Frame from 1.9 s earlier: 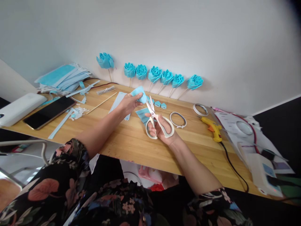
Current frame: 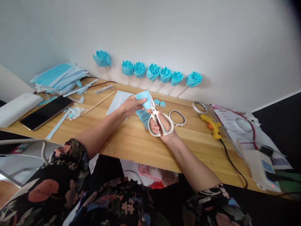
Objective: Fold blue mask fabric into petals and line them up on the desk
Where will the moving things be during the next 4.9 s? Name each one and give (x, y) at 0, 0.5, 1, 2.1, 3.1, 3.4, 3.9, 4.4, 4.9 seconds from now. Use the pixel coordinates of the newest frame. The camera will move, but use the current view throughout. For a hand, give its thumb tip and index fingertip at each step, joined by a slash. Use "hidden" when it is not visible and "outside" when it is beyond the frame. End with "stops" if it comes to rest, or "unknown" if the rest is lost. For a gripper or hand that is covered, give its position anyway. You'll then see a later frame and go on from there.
blue and white mask fabric piece: (145, 99) (144, 99) (141, 96) (143, 99) (147, 104) (148, 104) (148, 104) (147, 104) (149, 108)
left hand: (149, 99)/(148, 100) (149, 95)/(148, 98) (146, 91)/(144, 97) (145, 91)/(146, 99) (152, 102)/(151, 105) (153, 102)/(152, 105) (153, 102)/(151, 104) (152, 98)/(151, 103) (155, 104)/(152, 109)

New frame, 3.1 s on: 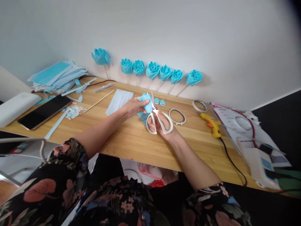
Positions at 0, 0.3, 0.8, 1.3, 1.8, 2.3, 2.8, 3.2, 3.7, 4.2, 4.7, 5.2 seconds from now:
white-handled scissors: (157, 116) (157, 115) (157, 115) (157, 115) (157, 114) (162, 113) (204, 136) (206, 146) stops
blue and white mask fabric piece: (147, 102) (148, 103) (148, 103) (147, 103) (148, 106) (147, 107) (150, 99) (156, 109) (156, 104) (154, 110) (153, 106) (154, 111)
left hand: (152, 101)/(151, 103) (153, 101)/(151, 104) (152, 100)/(151, 103) (151, 97)/(151, 102) (155, 102)/(152, 107) (153, 103)/(148, 107) (152, 102)/(151, 99) (156, 112)/(161, 103) (155, 103)/(150, 105) (153, 105)/(152, 111) (153, 104)/(152, 106) (154, 104)/(152, 110)
right hand: (158, 109)/(148, 110) (160, 107)/(148, 114) (161, 107)/(152, 113) (160, 109)/(151, 113) (161, 107)/(151, 112) (161, 108)/(153, 104) (205, 137)/(204, 130) (179, 120)/(180, 113) (158, 101)/(161, 107) (171, 102)/(167, 99) (164, 106)/(156, 100) (156, 108)/(156, 101)

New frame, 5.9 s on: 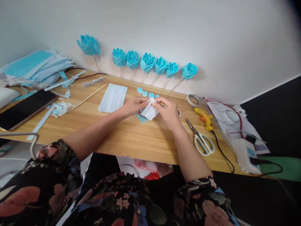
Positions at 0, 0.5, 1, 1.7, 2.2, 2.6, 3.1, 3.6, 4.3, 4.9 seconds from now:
blue and white mask fabric piece: (150, 110) (152, 106) (154, 106) (154, 106) (150, 106) (150, 99) (151, 99) (149, 102) stops
left hand: (153, 102)/(147, 110) (151, 103)/(148, 105) (151, 104)/(147, 107) (152, 104)/(147, 106) (152, 103)/(148, 105) (147, 95)/(145, 99) (146, 96)/(146, 96) (146, 94)/(147, 95) (150, 100)/(147, 100) (148, 97)/(151, 96)
right hand: (152, 103)/(152, 104) (153, 100)/(154, 93) (157, 98)/(156, 100) (158, 97)/(158, 101) (153, 100)/(153, 102) (153, 101)/(156, 105) (156, 99)/(155, 98) (152, 102)/(152, 98) (153, 101)/(153, 101) (151, 101)/(151, 106)

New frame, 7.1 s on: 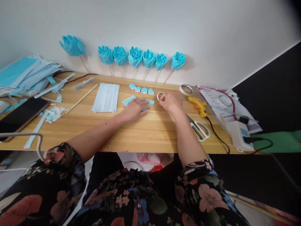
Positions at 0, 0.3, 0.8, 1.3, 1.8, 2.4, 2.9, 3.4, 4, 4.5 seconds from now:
blue and white mask fabric piece: (131, 102) (131, 102) (134, 106) (135, 107) (141, 93) (142, 95) (143, 98) (144, 96) (145, 95) (144, 98)
thin white tape roll: (163, 97) (156, 102) stops
left hand: (148, 112)/(150, 110) (149, 112)/(152, 110) (129, 87)/(134, 87) (144, 95)/(146, 98) (141, 91)/(141, 93) (137, 92)/(137, 93) (139, 87)/(141, 87) (143, 92)/(141, 94) (146, 96)/(145, 96) (144, 98)/(142, 100)
right hand: (160, 102)/(160, 103) (155, 106)/(154, 107) (140, 107)/(140, 107) (142, 109)/(142, 110) (158, 85)/(144, 94) (147, 94)/(147, 93) (144, 96)/(146, 98) (144, 94)/(150, 95) (146, 94)/(150, 97) (146, 95)/(145, 95)

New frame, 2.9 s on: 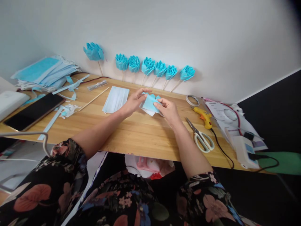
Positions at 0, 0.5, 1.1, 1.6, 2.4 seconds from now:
left hand: (150, 94)/(151, 94) (153, 99)/(150, 100) (155, 103)/(154, 102) (153, 104)/(150, 105) (151, 100)/(148, 103)
right hand: (153, 103)/(154, 104) (154, 100)/(158, 102) (156, 100)/(158, 104) (155, 102)/(154, 102) (160, 98)/(159, 106)

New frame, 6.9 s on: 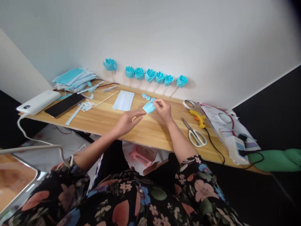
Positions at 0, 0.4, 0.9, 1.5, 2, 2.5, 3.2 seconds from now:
blue and white mask fabric piece: (150, 107) (150, 106) (154, 101) (151, 101) (152, 102) (152, 102) (149, 100)
left hand: (142, 117)/(147, 115) (147, 104)/(148, 106) (150, 99)/(147, 103) (150, 100)/(145, 104) (150, 101)/(146, 105) (149, 100)/(149, 98) (148, 98)/(147, 101)

